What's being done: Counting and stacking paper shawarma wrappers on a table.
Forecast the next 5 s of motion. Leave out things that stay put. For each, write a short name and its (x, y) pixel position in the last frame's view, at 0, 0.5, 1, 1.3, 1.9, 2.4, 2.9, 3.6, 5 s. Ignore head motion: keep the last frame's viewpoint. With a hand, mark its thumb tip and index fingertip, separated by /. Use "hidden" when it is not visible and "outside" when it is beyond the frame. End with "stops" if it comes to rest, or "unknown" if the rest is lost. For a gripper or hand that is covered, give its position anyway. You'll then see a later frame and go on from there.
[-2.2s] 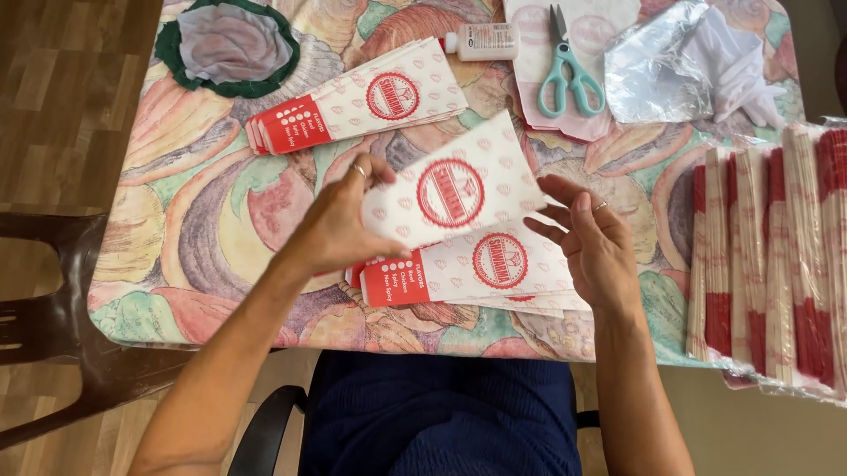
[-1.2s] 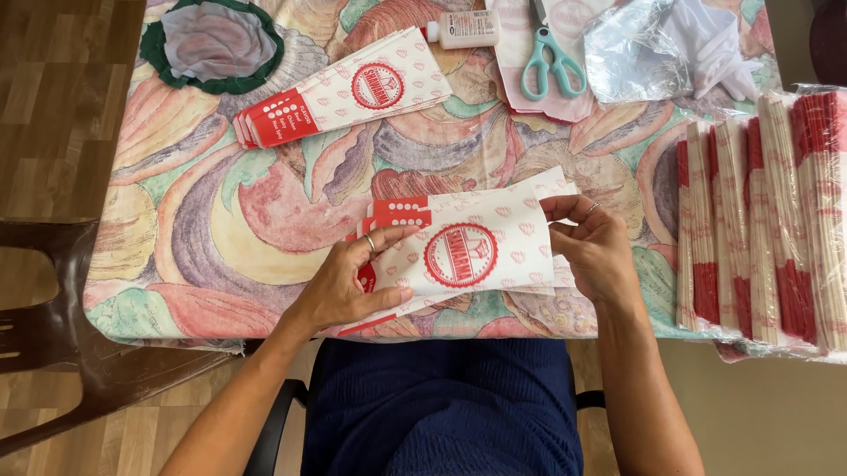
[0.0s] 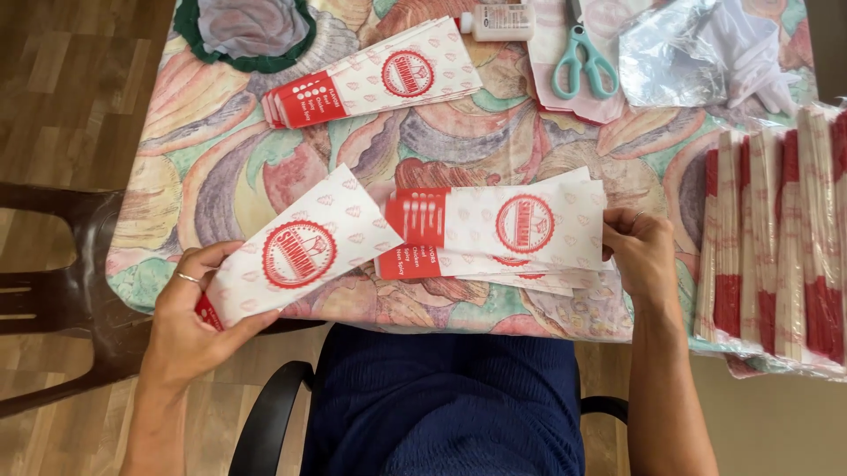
red and white shawarma wrapper bunch: (294, 257) (430, 264) (441, 277) (266, 265) (479, 242) (479, 238) (474, 239) hidden hidden
red and white shawarma wrapper bunch: (377, 82) (377, 82) (377, 82) (377, 82) (377, 82) (377, 82) (381, 87) (483, 226) (355, 294)
red and white shawarma wrapper: (496, 221) (544, 200) (544, 200) hidden hidden hidden hidden hidden hidden
red and white shawarma wrapper: hidden hidden hidden (501, 237) (496, 284) hidden hidden hidden hidden
left hand: (274, 314)/(241, 246) (389, 318)/(390, 243) (396, 325)/(394, 250) (238, 318)/(223, 250) (433, 290)/(443, 214) (446, 179)/(430, 138) (388, 136)/(354, 76) (438, 266)/(445, 194) (310, 335)/(306, 277)
right hand: (600, 230)/(592, 231) (521, 240)/(522, 226) (537, 254)/(538, 242) (586, 233)/(589, 225) (578, 251)/(577, 250) (508, 249)/(521, 196) (495, 258)/(502, 200) (567, 217)/(576, 198) (563, 231)/(566, 231)

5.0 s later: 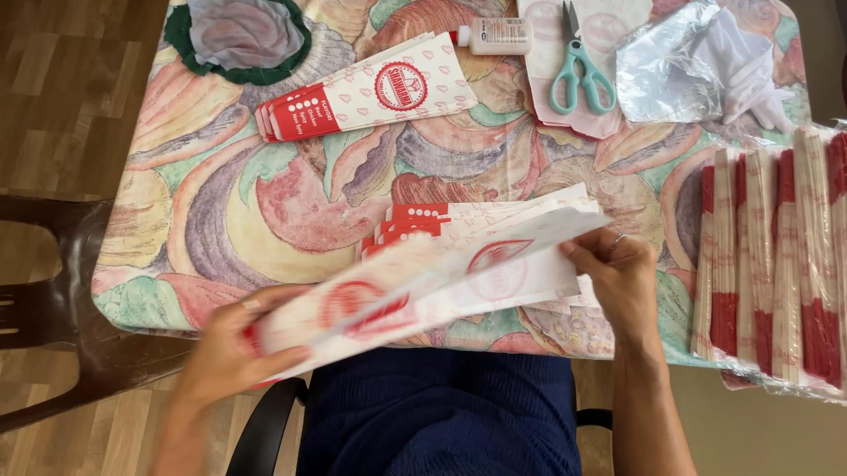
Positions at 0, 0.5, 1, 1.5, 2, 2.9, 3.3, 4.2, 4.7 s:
red and white shawarma wrapper bunch: (351, 312) (371, 297) (445, 298) (247, 304) (447, 302) (423, 300) (266, 289) (484, 251) (479, 241)
red and white shawarma wrapper: (490, 268) (495, 251) (489, 229) hidden hidden hidden hidden hidden hidden
red and white shawarma wrapper: hidden hidden hidden (490, 253) (478, 234) (478, 234) hidden hidden hidden
left hand: (304, 355)/(300, 295) (321, 347)/(313, 278) (393, 352)/(393, 274) (213, 374)/(183, 304) (403, 351)/(397, 277) (370, 346)/(364, 277) (224, 348)/(192, 281) (469, 327)/(483, 197) (486, 291)/(485, 198)
right hand: (561, 246)/(564, 246) (593, 245)/(582, 246) (530, 277)/(533, 262) (594, 246)/(585, 250) (547, 275)/(545, 269) (540, 278)/(549, 258) (581, 253)/(578, 246) (527, 320)/(521, 207) (501, 285)/(497, 206)

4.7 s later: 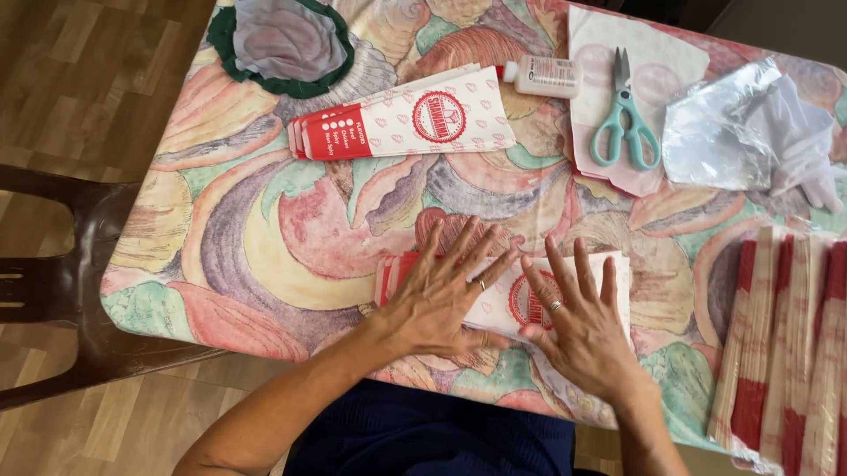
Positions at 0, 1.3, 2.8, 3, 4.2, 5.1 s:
red and white shawarma wrapper bunch: (408, 122) (411, 137) (305, 288) (447, 336) (455, 339) (381, 295)
left hand: (501, 345)/(513, 250) (379, 194)/(361, 137) (226, 386)/(220, 298) (358, 400)/(374, 314) (367, 400)/(383, 316) (285, 385)/(299, 285)
right hand: (519, 344)/(525, 261) (568, 309)/(560, 267) (625, 295)/(624, 290) (582, 325)/(590, 296) (559, 339)/(573, 321) (637, 320)/(621, 300)

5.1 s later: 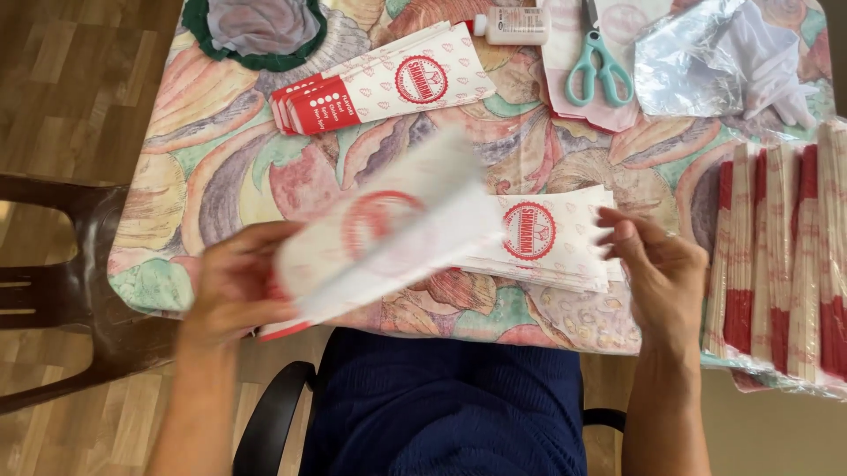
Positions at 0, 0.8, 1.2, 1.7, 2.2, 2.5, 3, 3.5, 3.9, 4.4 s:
red and white shawarma wrapper bunch: (377, 238) (501, 236) (498, 238) (498, 238) (498, 238) hidden hidden hidden hidden hidden
red and white shawarma wrapper bunch: (393, 87) (393, 87) (393, 87) (394, 86) (438, 157) (480, 229) (282, 243) (462, 275) (405, 282) (387, 268)
red and white shawarma wrapper: hidden hidden hidden hidden hidden hidden (520, 212) (501, 220) hidden hidden
red and white shawarma wrapper: hidden hidden hidden hidden hidden hidden hidden hidden (515, 249) (509, 231)
left hand: (294, 318)/(297, 229) (467, 280)/(478, 193) (432, 175)/(424, 106) (388, 140)/(363, 72) (397, 194)/(399, 128) (421, 276)/(439, 200) (245, 319)/(230, 239) (401, 324)/(409, 249) (346, 335)/(347, 259) (331, 330)/(324, 249)
right hand: (619, 226)/(604, 214) (540, 289)/(547, 193) (505, 269)/(500, 209) (505, 275)/(501, 209) (604, 189)/(589, 163) (561, 219)/(575, 202) (615, 240)/(615, 230) (547, 268)/(554, 246) (580, 245)/(580, 238) (596, 229)/(589, 226)

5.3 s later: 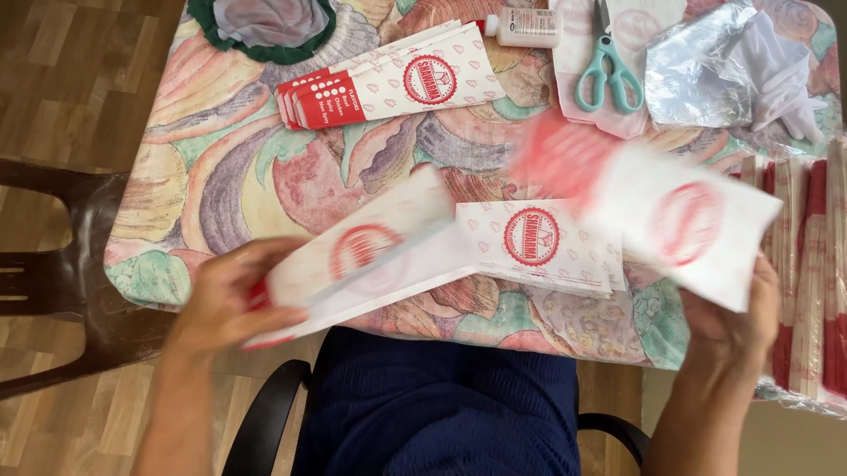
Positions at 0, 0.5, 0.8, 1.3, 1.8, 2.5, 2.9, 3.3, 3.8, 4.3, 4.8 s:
red and white shawarma wrapper bunch: (360, 262) (499, 251) hidden hidden hidden hidden hidden hidden hidden hidden hidden
red and white shawarma wrapper bunch: (400, 86) (400, 86) (400, 86) (399, 87) (404, 87) (502, 212) (489, 247) (244, 234) (474, 286) (336, 271) (438, 285)
red and white shawarma wrapper: (648, 205) (592, 227) (504, 241) (503, 260) (503, 260) (503, 260) hidden hidden hidden hidden hidden
red and white shawarma wrapper: hidden hidden hidden hidden hidden hidden hidden (521, 218) (503, 225) hidden hidden
red and white shawarma wrapper: hidden hidden hidden hidden hidden hidden hidden hidden hidden (526, 238) (517, 219)
left hand: (305, 320)/(305, 245) (473, 280)/(482, 190) (368, 148)/(363, 111) (388, 135)/(359, 90) (391, 135)/(374, 54) (432, 243)/(443, 189) (424, 295)/(431, 216) (206, 315)/(183, 247) (406, 324)/(413, 263) (288, 340)/(279, 267) (375, 340)/(375, 270)
right hand: (706, 250)/(706, 225) (678, 270)/(686, 249) (623, 235)/(613, 233) (513, 268)/(515, 215) (516, 276)/(524, 212) (594, 228)/(618, 204) (605, 249)/(602, 226) (620, 245)/(618, 234) (560, 271)/(563, 268) (615, 241)/(617, 242) (565, 253)/(569, 242)

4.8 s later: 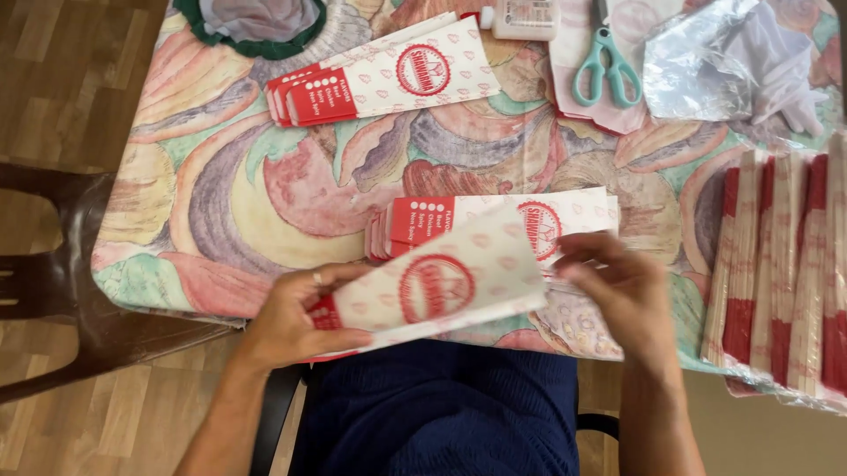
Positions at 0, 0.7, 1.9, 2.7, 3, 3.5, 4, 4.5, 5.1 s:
red and white shawarma wrapper bunch: (430, 288) (247, 267) (368, 228) (506, 240) (501, 236) (506, 239) (506, 239) (506, 239) hidden
red and white shawarma wrapper bunch: (394, 78) (394, 78) (394, 78) (394, 78) (394, 78) (394, 78) (390, 86) (393, 86) (495, 221)
left hand: (367, 345)/(366, 273) (201, 360)/(172, 286) (299, 301)/(295, 218) (458, 267)/(495, 191) (505, 287)/(509, 190) (408, 135)/(387, 58) (386, 143)/(349, 78) (381, 137)/(346, 75) (431, 265)/(443, 194)
right hand: (559, 253)/(563, 241) (611, 243)/(608, 235) (633, 239)/(634, 223) (541, 294)/(546, 187) (523, 272)/(526, 200) (531, 270)/(541, 190) (564, 270)/(574, 191) (584, 272)/(583, 199) (586, 221)/(606, 194)

